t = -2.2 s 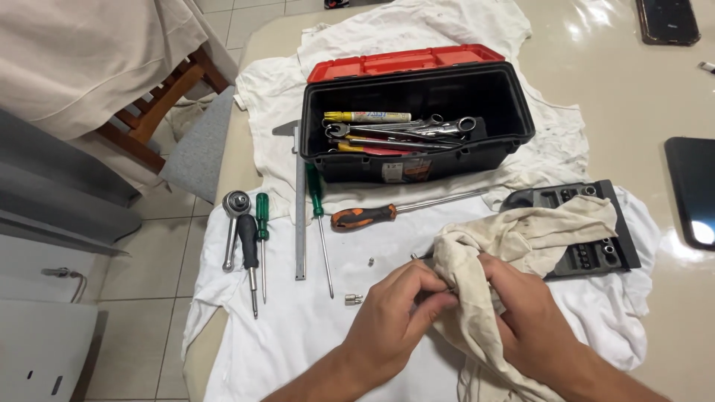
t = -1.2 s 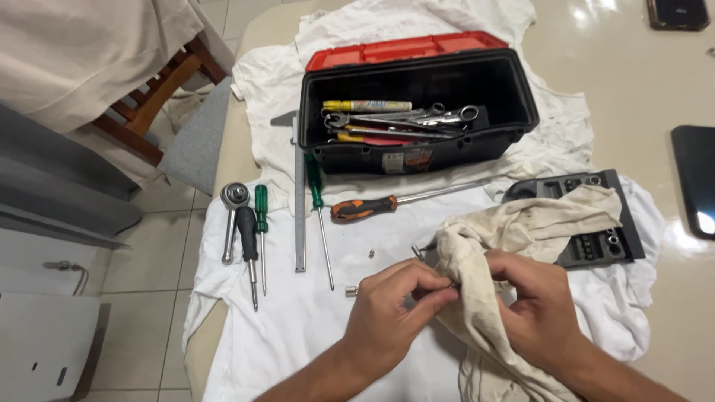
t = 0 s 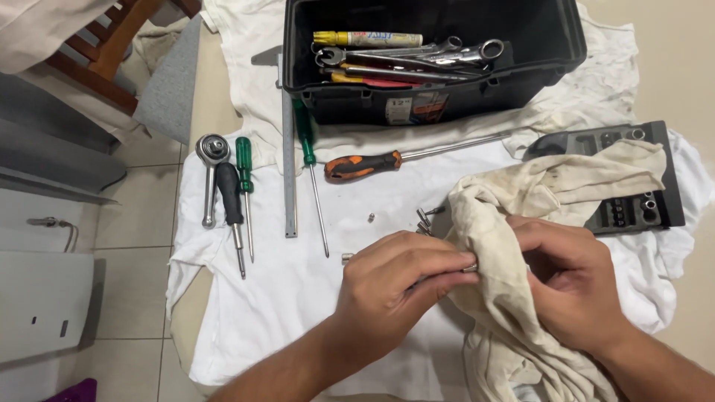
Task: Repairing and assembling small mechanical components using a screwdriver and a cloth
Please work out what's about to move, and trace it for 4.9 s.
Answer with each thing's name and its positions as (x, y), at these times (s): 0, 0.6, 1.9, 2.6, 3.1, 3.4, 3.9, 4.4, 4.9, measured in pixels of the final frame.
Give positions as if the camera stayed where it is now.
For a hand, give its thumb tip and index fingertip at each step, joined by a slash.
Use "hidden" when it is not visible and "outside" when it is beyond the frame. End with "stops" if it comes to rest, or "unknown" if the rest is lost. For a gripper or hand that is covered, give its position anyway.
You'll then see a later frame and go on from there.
stained beige cloth: (500, 257) (493, 258) (497, 255) (489, 257) (518, 256) (505, 283) stops
small silver screwdriver bit: (470, 268) (467, 263) (468, 269) (470, 267) (471, 266) (473, 265) (475, 263) (482, 256) (486, 247)
black bit holder strip: hidden hidden (409, 272) (409, 272) (409, 272) (409, 272) (409, 272) (394, 283) (451, 264)
left hand: (471, 278)/(469, 259) (460, 280)/(464, 272) (463, 273)/(463, 258) (463, 267)/(461, 263) (460, 273)/(457, 259) (463, 273)/(460, 257) (466, 278)/(460, 256) (384, 294)/(380, 283) (433, 263)/(448, 249)
right hand: (495, 269)/(489, 258) (491, 273)/(484, 263) (487, 268)/(486, 252) (482, 262)/(476, 256) (516, 233)/(506, 222) (527, 247)/(533, 233) (488, 261)/(487, 253) (496, 253)/(496, 247) (501, 240)/(499, 239)

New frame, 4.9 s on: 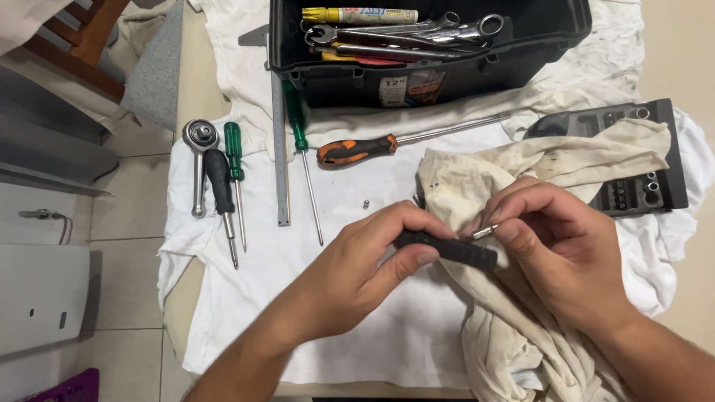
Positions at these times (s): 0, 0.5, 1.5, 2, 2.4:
small silver screwdriver bit: (484, 232) (478, 248) (478, 268) (463, 243) (475, 251)
black bit holder strip: (447, 250) (448, 260) (452, 272) (445, 252) (460, 264)
left hand: (429, 249)/(445, 234) (433, 256)/(454, 243) (445, 273)/(458, 259) (428, 252)/(442, 236) (443, 270)/(454, 247)
right hand: (499, 224)/(497, 223) (493, 238)/(485, 239) (491, 257)/(479, 256) (500, 299)/(481, 218) (463, 280)/(490, 232)

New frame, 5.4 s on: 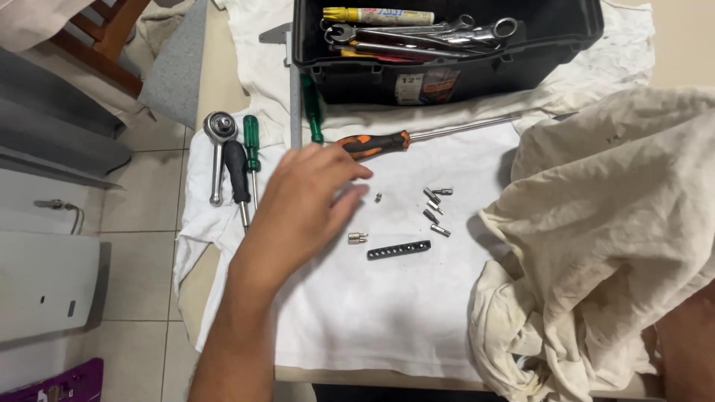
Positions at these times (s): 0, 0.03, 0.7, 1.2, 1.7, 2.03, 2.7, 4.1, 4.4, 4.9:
stained beige cloth: (587, 229) (586, 228) (584, 226) (581, 222) (509, 238) (515, 227) (520, 225) (523, 225) (519, 222) (511, 222)
small silver screwdriver bit: (357, 234) (357, 234) (356, 233) (381, 200) (470, 241) (476, 244) (473, 237) (478, 242) stops
left hand: (368, 199)/(372, 177) (372, 205)/(376, 182) (356, 244)/(348, 238) (384, 215)/(379, 207) (476, 255)/(457, 244) (480, 260)/(466, 251) (479, 250)/(463, 249) (482, 253)/(466, 261) stops

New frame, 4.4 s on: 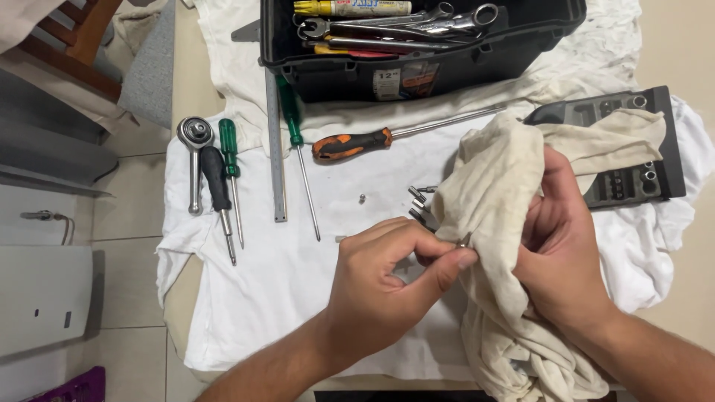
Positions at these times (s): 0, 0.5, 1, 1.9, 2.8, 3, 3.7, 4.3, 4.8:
stained beige cloth: (497, 229) (490, 230) (493, 230) (487, 230) (481, 238) (496, 239) (492, 242) (476, 243) (491, 245)
left hand: (469, 256)/(451, 266) (466, 258)/(447, 266) (466, 262)/(444, 271) (460, 258)/(443, 266) (460, 255)/(440, 259) (460, 252)/(436, 259) (455, 251)/(442, 259) (459, 257)/(439, 267) (465, 259)/(446, 267)
right hand: (474, 244)/(510, 157) (469, 241)/(480, 159) (472, 248)/(505, 158) (468, 243)/(506, 171) (472, 219)/(511, 174) (487, 199)/(513, 170) (481, 211)/(467, 212) (471, 236)/(466, 234) (488, 216)/(486, 211)

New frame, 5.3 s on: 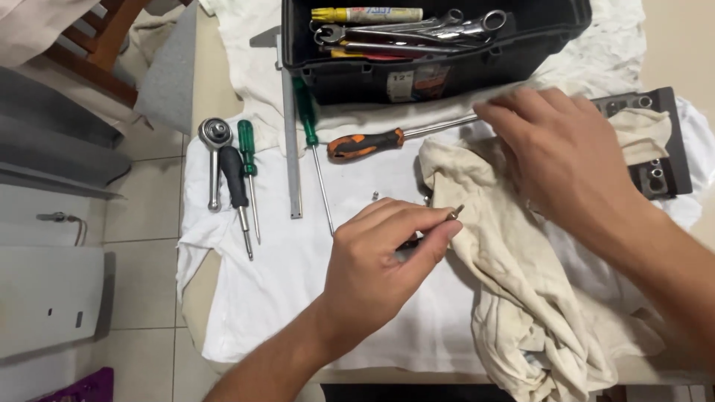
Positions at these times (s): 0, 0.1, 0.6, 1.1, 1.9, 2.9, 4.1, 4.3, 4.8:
small silver screwdriver bit: (455, 213) (446, 216) (438, 220) (437, 229) (452, 225) stops
long orange and black screwdriver: (403, 135) (403, 135) (406, 157) (456, 114) (560, 153) (565, 173) (577, 196) (577, 194) (584, 212)
left hand: (455, 228)/(448, 222) (449, 229)/(441, 229) (438, 229)/(427, 233) (439, 234)/(426, 241) (446, 232)/(442, 230) (447, 231)/(449, 216) (445, 230)/(449, 223) stops
right hand: (484, 143)/(475, 110) (475, 132)/(464, 110) (477, 130)/(462, 114) (513, 115)/(504, 107) (539, 198)/(567, 175) (545, 213)/(585, 195) (541, 224)/(562, 219) (540, 225)/(565, 218) (541, 236)/(552, 236)

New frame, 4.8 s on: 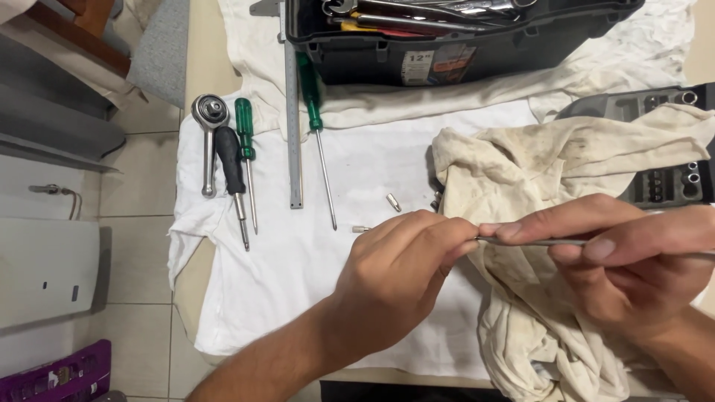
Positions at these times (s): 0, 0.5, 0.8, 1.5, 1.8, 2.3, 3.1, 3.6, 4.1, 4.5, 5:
small silver screwdriver bit: (476, 238) (484, 251) (486, 254) (486, 255) (487, 257) (486, 261) (478, 265) (478, 269) (482, 273) stops
long orange and black screwdriver: (665, 252) (671, 230) (669, 239) (661, 261) (661, 267) (649, 260) (646, 271) (636, 291) (642, 284) (640, 292) (634, 295)
left hand: (471, 246)/(472, 232) (480, 260)/(478, 243) (478, 262)/(476, 251) (477, 263)/(473, 256) (483, 267)/(479, 253) (483, 270)/(475, 258) (474, 273)/(471, 263) (475, 278)/(472, 264) (480, 283)/(477, 267) (478, 283)/(473, 269) (478, 280)/(471, 271)
right hand: (576, 253)/(587, 253) (604, 236)/(625, 226) (605, 237)/(583, 241) (588, 259)/(567, 263) (584, 277)/(545, 269) (634, 268)/(644, 260) (587, 262)/(558, 269) (584, 315)/(551, 298) (628, 302)/(648, 293) (647, 304)/(541, 273) (628, 317)/(528, 272)

